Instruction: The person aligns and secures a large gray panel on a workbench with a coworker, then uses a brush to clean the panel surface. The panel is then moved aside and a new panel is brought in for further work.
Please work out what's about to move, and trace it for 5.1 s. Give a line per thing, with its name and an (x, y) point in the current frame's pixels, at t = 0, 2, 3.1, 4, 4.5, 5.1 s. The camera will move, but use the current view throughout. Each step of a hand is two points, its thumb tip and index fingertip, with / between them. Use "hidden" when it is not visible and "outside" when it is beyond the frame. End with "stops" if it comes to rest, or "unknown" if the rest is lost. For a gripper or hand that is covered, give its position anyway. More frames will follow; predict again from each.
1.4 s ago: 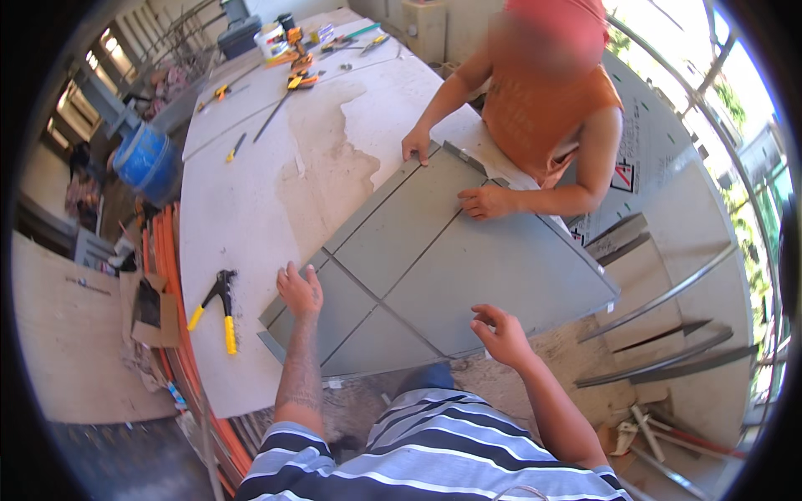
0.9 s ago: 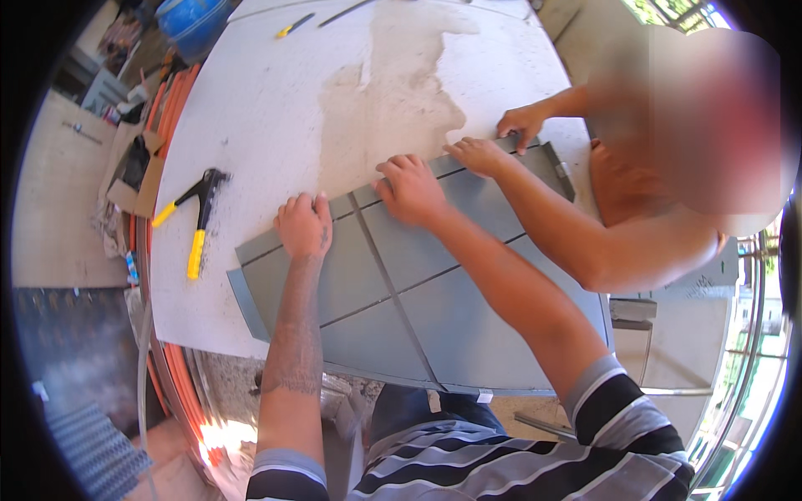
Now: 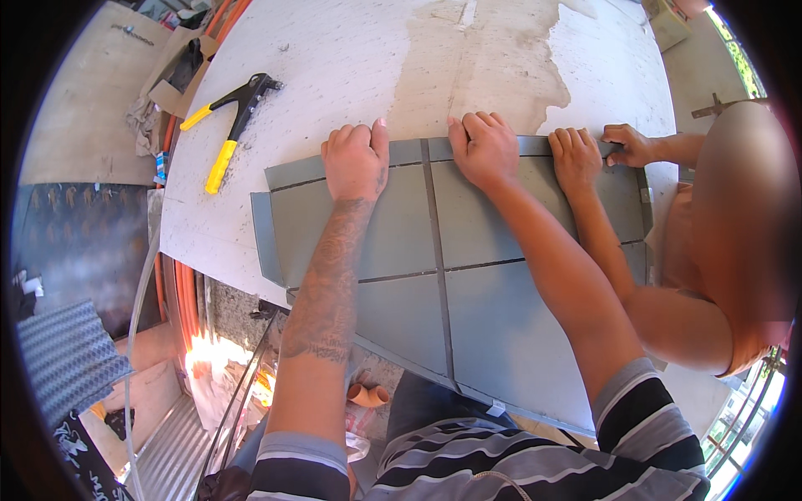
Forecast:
left hand: (382, 124)/(367, 150) (335, 144)/(328, 167) (357, 186)/(333, 159) (342, 195)/(321, 168) (339, 182)/(323, 171) (339, 181)/(326, 177)
right hand: (452, 120)/(468, 138) (376, 152)/(390, 158) (378, 175)/(384, 159) (359, 188)/(370, 155) (361, 180)/(371, 163) (364, 176)/(373, 168)

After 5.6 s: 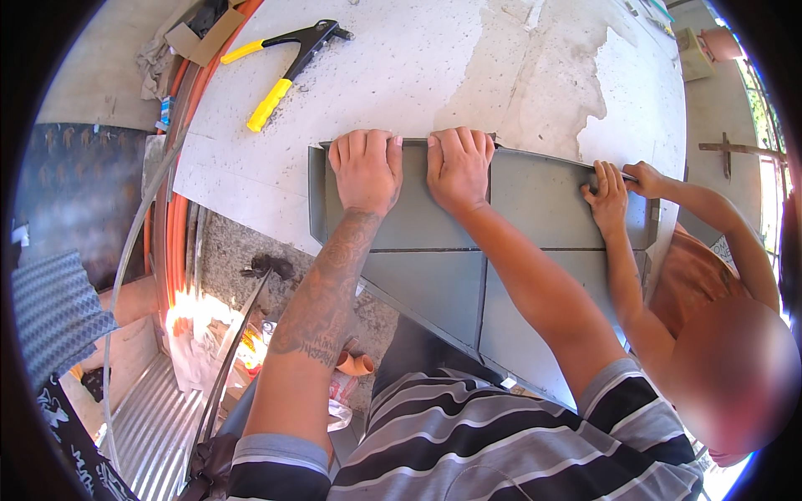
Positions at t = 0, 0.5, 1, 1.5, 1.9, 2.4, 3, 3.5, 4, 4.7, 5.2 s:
left hand: (399, 140)/(390, 140) (399, 143)/(388, 141) (407, 152)/(397, 128) (464, 146)/(464, 137) (474, 145)/(476, 140) (472, 155)/(477, 144) (457, 169)/(438, 132) (456, 167)/(439, 143) stops
right hand: (433, 141)/(435, 140) (433, 142)/(436, 141) (454, 149)/(455, 133) (495, 149)/(497, 144) (498, 149)/(493, 143) (500, 160)/(487, 149) (465, 167)/(483, 141) (467, 165)/(484, 148) (467, 163)/(486, 151) stops

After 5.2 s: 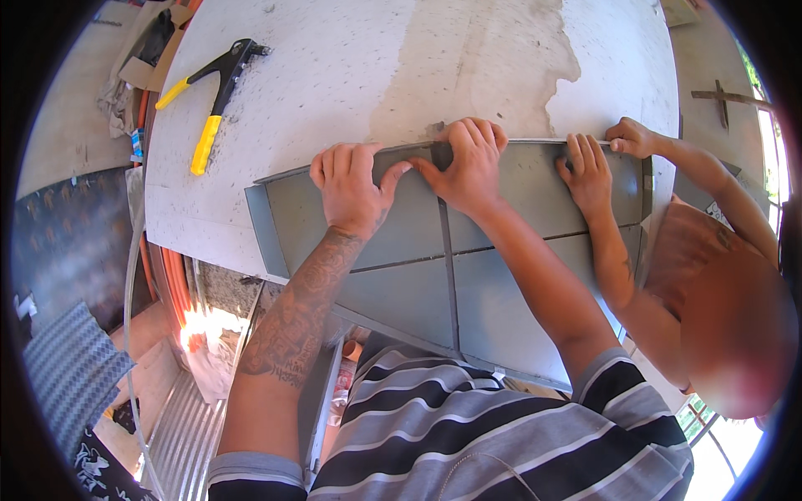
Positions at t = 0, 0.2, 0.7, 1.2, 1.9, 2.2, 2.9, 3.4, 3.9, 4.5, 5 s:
left hand: (405, 164)/(378, 145) (404, 164)/(381, 143) (401, 167)/(383, 141) (394, 171)/(383, 142) (381, 161)/(383, 146) (364, 153)/(350, 136) (333, 160)/(324, 168) (341, 164)/(324, 156) (324, 167)/(320, 154) (383, 148)/(382, 132) (433, 164)/(422, 127)
right hand: (418, 159)/(440, 140) (416, 155)/(432, 133) (413, 149)/(427, 138) (434, 166)/(441, 123) (397, 190)/(402, 139) (389, 194)/(404, 133) (385, 202)/(408, 145) (384, 193)/(402, 137) (481, 155)/(492, 121) (488, 233)/(502, 208) (486, 232)/(502, 208)

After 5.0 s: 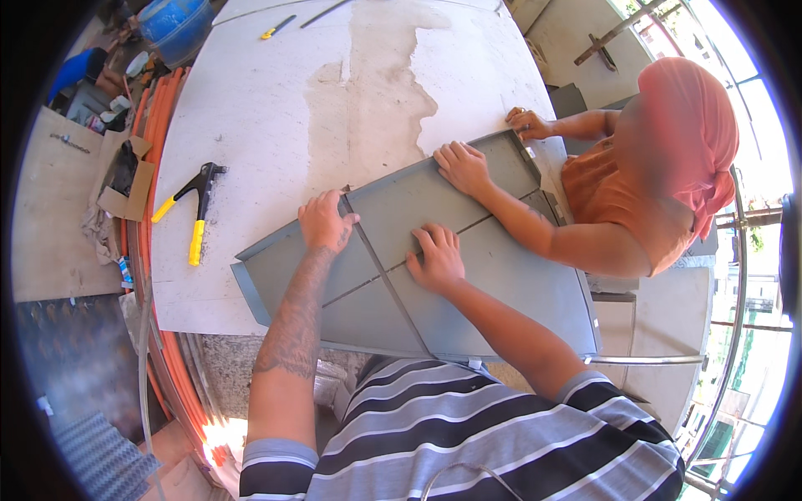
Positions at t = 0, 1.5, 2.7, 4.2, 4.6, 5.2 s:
large gray grooved metal panel: (426, 261) (432, 263) (428, 264) (438, 262) (441, 263) (456, 267)
left hand: (356, 219)/(340, 197) (357, 202)/(344, 194) (349, 198)/(347, 194) (349, 199)/(338, 194) (291, 236)/(274, 225) (287, 227)/(270, 210)

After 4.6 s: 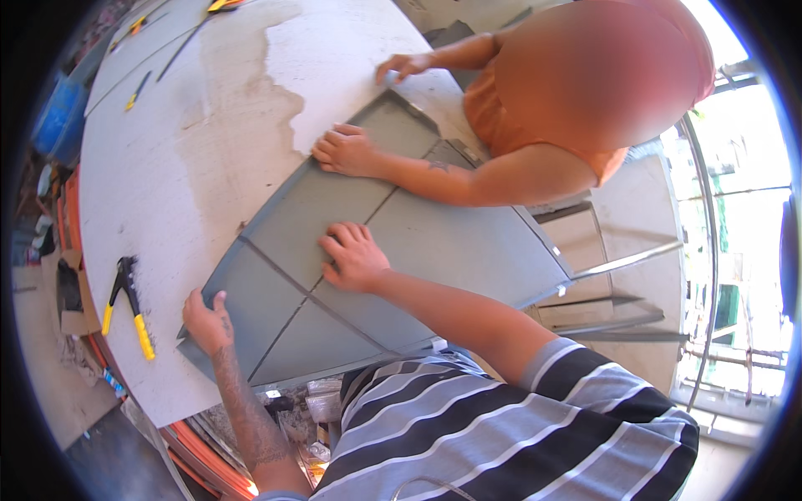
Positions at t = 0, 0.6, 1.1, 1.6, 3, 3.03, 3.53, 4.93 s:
large gray grooved metal panel: (365, 257) (384, 252) (425, 254) (434, 240) (418, 205) (417, 204) (405, 201) (370, 212)
left hand: (217, 293)/(198, 290) (210, 286)/(189, 278) (488, 299)/(493, 276) (539, 250)/(537, 234) (531, 190)/(517, 195) (531, 191)/(516, 195) (531, 191)/(518, 196) (504, 164)/(493, 164)
right hand: (328, 266)/(323, 241) (339, 277)/(333, 255) (552, 268)/(563, 252) (532, 270)/(537, 254) (529, 229)/(530, 214) (529, 229)/(530, 215) (531, 230)/(532, 216) (501, 206)/(507, 182)

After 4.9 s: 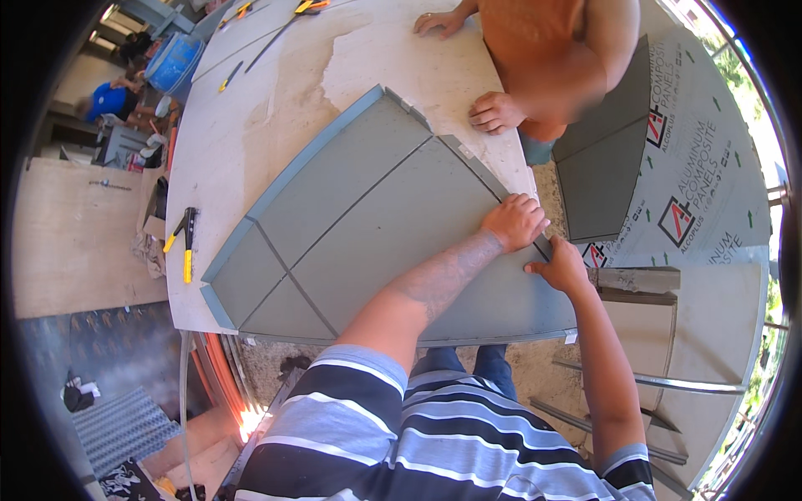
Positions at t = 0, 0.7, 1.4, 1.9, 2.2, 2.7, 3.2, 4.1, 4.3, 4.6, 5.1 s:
large gray grooved metal panel: (376, 237) (399, 240) (402, 244) (403, 239) (403, 231) (398, 236) (396, 235) (408, 256) (410, 258) (409, 257) (400, 258)
left hand: (545, 222)/(534, 219) (544, 226)/(531, 221) (544, 226)/(530, 223) (545, 228)/(532, 225) (547, 225)/(534, 223) (551, 230)/(533, 224) (551, 230)/(532, 226) (537, 249)/(528, 239) (535, 287)/(542, 255) (529, 287)/(535, 255) (536, 283)/(539, 256)
right hand: (529, 272)/(551, 244) (528, 270)/(546, 247) (526, 269)/(542, 253) (526, 273)/(543, 256) (527, 272)/(545, 248) (527, 273)/(543, 254) (527, 271)/(542, 256) (579, 301)/(572, 307) (572, 302)/(558, 307) stops

